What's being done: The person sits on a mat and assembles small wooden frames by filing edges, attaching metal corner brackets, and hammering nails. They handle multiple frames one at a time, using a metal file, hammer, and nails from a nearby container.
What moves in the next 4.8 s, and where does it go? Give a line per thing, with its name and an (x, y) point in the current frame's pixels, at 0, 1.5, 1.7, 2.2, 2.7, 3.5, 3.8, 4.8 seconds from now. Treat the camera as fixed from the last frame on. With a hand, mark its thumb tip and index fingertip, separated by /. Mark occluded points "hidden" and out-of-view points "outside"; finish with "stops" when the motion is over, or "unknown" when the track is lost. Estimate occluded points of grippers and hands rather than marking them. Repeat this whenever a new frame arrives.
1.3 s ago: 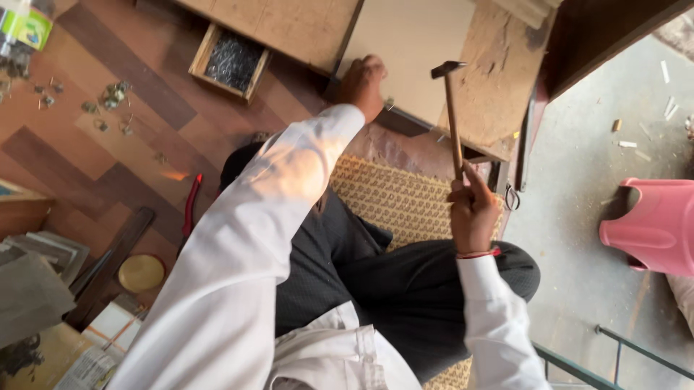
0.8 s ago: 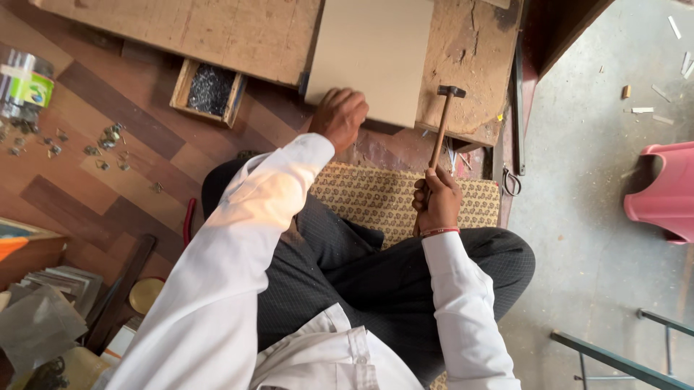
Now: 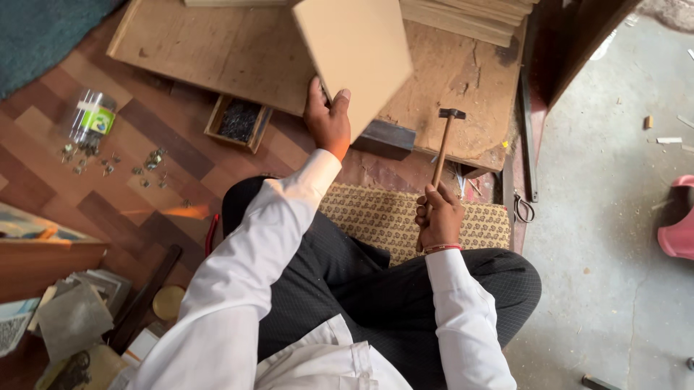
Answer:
wooden-handled hammer: (440, 165) (403, 138) (392, 167) (392, 164) (400, 154) (410, 144) (401, 144) (466, 148)
tan rectangular board: (354, 54) (377, 87) (378, 86) (386, 82) (390, 80) (386, 84) (383, 82) (374, 78)
left hand: (345, 90)/(327, 69) (337, 109)/(317, 109) (341, 112)/(317, 111) (345, 108)/(306, 75) (350, 107)/(312, 84) (349, 104)/(310, 81) unknown
right hand: (430, 188)/(432, 176) (408, 188)/(416, 175) (406, 198)/(409, 190) (405, 192)/(407, 181) (412, 187)/(417, 175) (412, 191)/(420, 176) (407, 190)/(412, 178) (463, 165)/(453, 169)

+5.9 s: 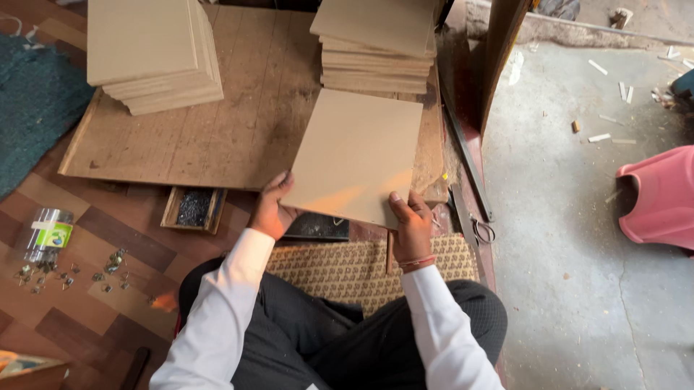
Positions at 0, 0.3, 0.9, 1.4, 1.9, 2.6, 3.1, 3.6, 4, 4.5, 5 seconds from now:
tan rectangular board: (356, 157) (364, 157) (375, 25) stops
tan rectangular board: (141, 37) (141, 37) (141, 37) (141, 37) (141, 37) (141, 37) (141, 37) (141, 37) (158, 70) (206, 97) (359, 116)
dark metal block: (314, 227) (314, 227) (314, 227) (306, 220) (322, 219) (314, 189) (322, 185) stops
left hand: (288, 176)/(303, 173) (310, 160)/(317, 150) (377, 85)/(365, 77) (299, 236)/(302, 235) (320, 228)/(313, 224) (314, 194)/(324, 182) (325, 194)/(328, 176) (134, 103)/(116, 95) (113, 66)/(118, 66) (251, 143)/(255, 143) (344, 235)/(349, 204)
right hand: (394, 191)/(392, 181) (446, 174)/(428, 172) (382, 193)/(378, 191) (350, 225)/(355, 214) (349, 235)/(356, 195) (351, 206)/(353, 178) (354, 201)/(362, 177) (397, 201)/(409, 186) (388, 202)/(398, 186) (369, 200)/(384, 179) (373, 201)/(381, 180)

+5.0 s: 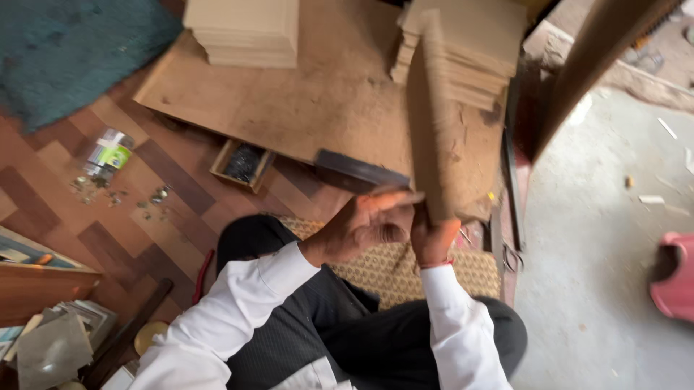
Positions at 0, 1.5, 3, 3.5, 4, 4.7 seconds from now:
tan rectangular board: (429, 114) (367, 157) (369, 131) (370, 124) (354, 126) (362, 125)
flat metal file: (497, 241) (495, 248) (423, 101) (402, 156) (398, 174) (403, 173)
left hand: (390, 223)/(400, 196) (336, 158)/(346, 156) (356, 165)/(354, 159) (355, 162)/(353, 158) (349, 159)/(346, 155) (351, 159)/(349, 154)
right hand: (416, 200)/(429, 182) (500, 283)/(504, 288) (422, 139)/(422, 126) (393, 182)/(397, 170) (391, 196)/(397, 184) (400, 197)/(403, 186)

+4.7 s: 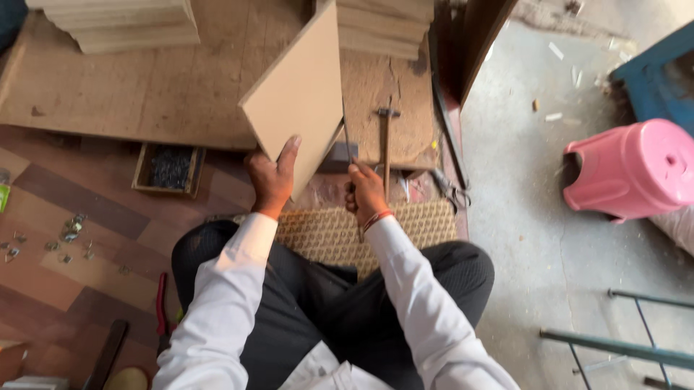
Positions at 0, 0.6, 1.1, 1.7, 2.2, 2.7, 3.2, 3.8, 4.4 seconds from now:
tan rectangular board: (296, 100) (286, 103) (253, 102) (249, 109) (275, 125) (288, 127) (284, 125) (298, 113) (324, 114)
flat metal file: (348, 141) (332, 79) (370, 133) (289, 178) (362, 150) (368, 137) (365, 146) (392, 145) (417, 72)
left hand: (295, 139)/(290, 133) (290, 139)/(288, 137) (231, 121)/(225, 109) (232, 122)/(213, 117) (285, 142)/(272, 129) (285, 143)/(297, 139) (248, 149)/(244, 146) (234, 130)/(245, 132) (290, 137)/(287, 127)
right hand: (351, 166)/(350, 154) (341, 133)/(341, 116) (366, 168)/(367, 153) (315, 237)/(318, 212) (350, 197)/(365, 180) (355, 190)/(369, 172) (354, 201)/(367, 182) (372, 191)/(389, 174) (389, 126)/(405, 109)

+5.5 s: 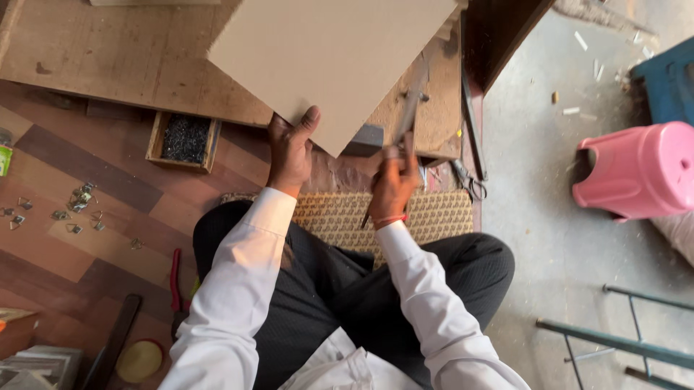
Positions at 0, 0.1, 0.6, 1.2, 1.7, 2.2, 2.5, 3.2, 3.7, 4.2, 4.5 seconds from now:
tan rectangular board: (331, 52) (330, 47) (313, 46) (326, 46) (320, 78) (349, 72) (368, 78) (345, 82) (342, 77) (337, 76) (330, 73)
flat metal file: (409, 108) (456, 61) (323, 139) (487, 50) (474, 185) (463, 188) hidden hidden hidden hidden hidden
left hand: (316, 110)/(311, 92) (315, 108)/(310, 90) (298, 105)/(292, 90) (303, 109)/(300, 91) (261, 102)/(281, 93) (273, 98)/(289, 93) (279, 98)/(296, 91) (287, 104)/(290, 110) (296, 130)/(281, 109) (295, 126)/(282, 110) (290, 103)/(287, 104)
right hand: (391, 146)/(405, 130) (414, 122)/(431, 104) (332, 209)/(345, 183) (468, 104)/(483, 88) (472, 220)/(486, 205) (483, 191)/(488, 184) (458, 129)/(446, 115) (369, 145)/(362, 124) (373, 147)/(380, 129) (368, 146)/(374, 131) (366, 145)/(375, 130)

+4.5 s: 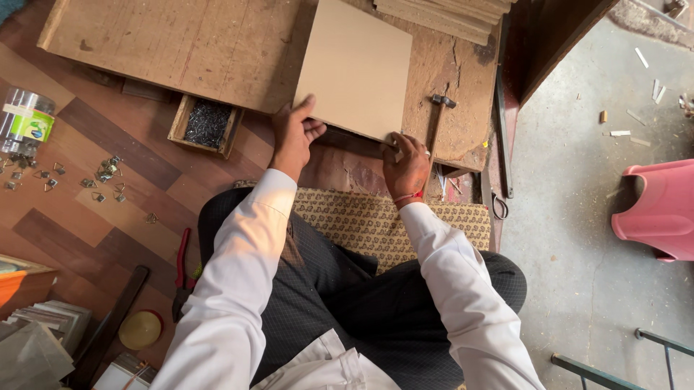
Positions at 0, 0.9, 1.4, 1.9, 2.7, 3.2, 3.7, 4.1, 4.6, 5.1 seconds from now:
wooden-handled hammer: (433, 147) (433, 147) (433, 147) (433, 147) (423, 155) (431, 154) (434, 144) (430, 162) stops
tan rectangular board: (354, 70) (380, 81) (363, 84) (363, 83) (357, 86) stops
small metal hanger bracket: hidden hidden hidden hidden (126, 189) (126, 193) (157, 171) (357, 176) (355, 142) (356, 137)
left hand: (312, 98)/(310, 98) (326, 108)/(327, 95) (326, 132)/(313, 97) (327, 127)/(315, 94) (142, 215)/(138, 205) (125, 193)/(120, 184) (155, 160)/(156, 156) (356, 171)/(361, 154) (227, 120)/(228, 117) (209, 135)/(215, 136)
right hand: (386, 148)/(397, 133) (403, 122)/(412, 108) (391, 152)/(394, 135) (389, 152)/(396, 130) (427, 164)/(433, 159) (429, 170)/(438, 163) (431, 164)/(445, 155) (360, 181)/(361, 171) (359, 146)/(355, 147) (359, 139)/(356, 140)

